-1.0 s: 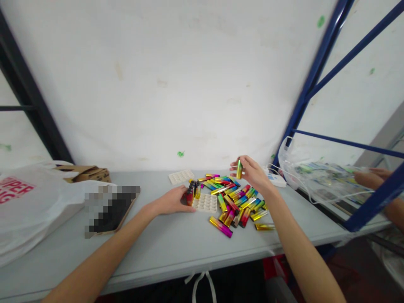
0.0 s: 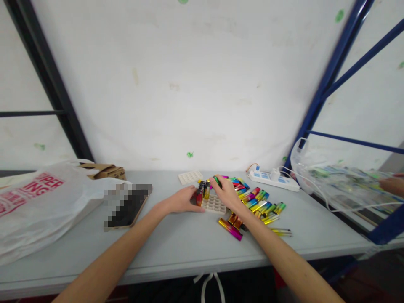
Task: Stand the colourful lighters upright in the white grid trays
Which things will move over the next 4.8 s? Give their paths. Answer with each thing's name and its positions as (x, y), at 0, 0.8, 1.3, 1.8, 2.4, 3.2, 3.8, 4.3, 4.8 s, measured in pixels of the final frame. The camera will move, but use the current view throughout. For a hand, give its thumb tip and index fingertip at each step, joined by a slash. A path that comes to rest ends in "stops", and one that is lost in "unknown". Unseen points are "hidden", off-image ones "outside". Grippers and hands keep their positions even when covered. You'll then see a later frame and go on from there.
green and gold lighter: (218, 182) (207, 190) (207, 194) (207, 194) (207, 194) (207, 194) hidden hidden hidden
green and gold lighter: hidden hidden hidden (284, 203) (226, 172) (220, 184) (208, 197) (206, 197) (205, 194)
right hand: (211, 179)/(214, 187) (205, 194)/(210, 194) (257, 182)/(259, 183) (277, 194)/(279, 196) (218, 168)/(223, 178) (214, 182)/(217, 190) (205, 191)/(213, 195) (203, 195)/(209, 195) (202, 196)/(212, 197)

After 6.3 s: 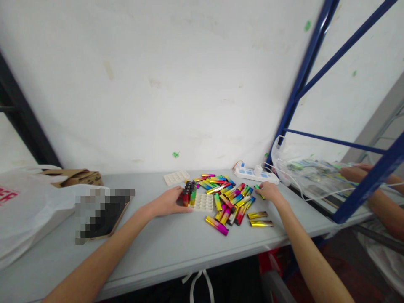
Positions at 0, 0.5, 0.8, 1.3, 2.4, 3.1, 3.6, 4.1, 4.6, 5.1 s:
green and gold lighter: (259, 192) (225, 168) (211, 175) (207, 181) (199, 195) (192, 201) stops
gold lighter: (261, 223) (261, 223) (261, 223) (261, 223) (261, 223) (261, 223) (260, 223) (254, 202) (252, 201) (229, 179)
right hand: (256, 189)/(259, 192) (220, 163)/(220, 173) (203, 171)/(208, 182) (199, 178)/(203, 186) (194, 189)/(197, 191) (194, 195)/(195, 186) (259, 221)/(254, 212) (255, 206)/(249, 201) (257, 203)/(256, 201) (231, 170)/(227, 174)

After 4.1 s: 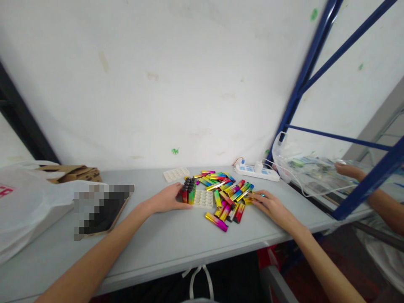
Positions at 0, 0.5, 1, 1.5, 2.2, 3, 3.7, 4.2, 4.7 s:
gold lighter: (254, 199) (252, 197) (229, 175) (211, 175) (205, 179) (199, 186) stops
pink and gold lighter: (216, 222) (216, 222) (216, 222) (216, 222) (216, 222) (216, 222) (217, 221) (214, 198) (206, 175)
right hand: (255, 203)/(248, 198) (257, 200)/(256, 198) (231, 166)/(227, 171) (208, 170)/(213, 181) (204, 172)/(201, 176) (199, 188)/(197, 183) (221, 225)/(217, 218) (217, 201)/(213, 194) (208, 164)/(204, 170)

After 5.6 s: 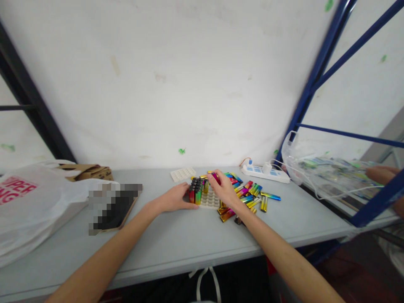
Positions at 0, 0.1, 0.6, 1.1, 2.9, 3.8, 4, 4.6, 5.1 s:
pink and gold lighter: (216, 178) (214, 177) (206, 188) stops
red and green lighter: hidden hidden hidden hidden (231, 182) (220, 175) (221, 179) (219, 181) (218, 183)
right hand: (209, 176)/(210, 182) (209, 176)/(209, 181) (206, 188)/(206, 185) (204, 188)/(211, 190) (228, 181)/(227, 182) (217, 167)/(218, 180) (219, 170)/(222, 183) (218, 173)/(221, 187) (210, 181)/(209, 183)

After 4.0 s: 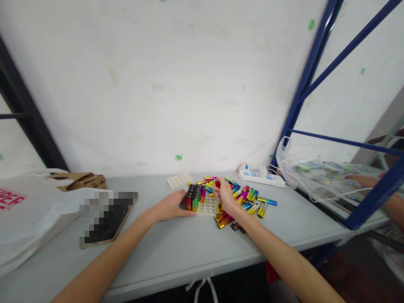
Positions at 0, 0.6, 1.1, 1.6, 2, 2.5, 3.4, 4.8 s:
red and green lighter: (218, 184) (216, 186) (215, 188) (206, 193) (214, 188) (203, 197) stops
pink and gold lighter: (225, 221) (225, 221) (225, 221) (225, 221) (225, 221) (225, 221) (227, 216) (217, 186)
right hand: (215, 175)/(219, 189) (215, 179)/(218, 192) (207, 187)/(206, 189) (203, 196)/(203, 192) (211, 187)/(210, 182) (202, 199)/(202, 195) (227, 220)/(224, 217) (214, 176)/(218, 192)

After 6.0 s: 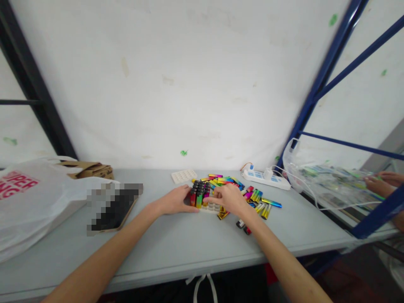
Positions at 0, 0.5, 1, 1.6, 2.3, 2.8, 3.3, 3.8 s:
pink and gold lighter: (223, 214) (228, 209) (230, 180) (220, 186) (211, 199) (206, 201) stops
right hand: (207, 198)/(218, 201) (230, 212)/(227, 211) (230, 172)/(229, 178) (217, 179)/(221, 193) (210, 190)/(210, 191) (205, 200)/(208, 196) (205, 199)/(211, 197) (209, 201)/(218, 200)

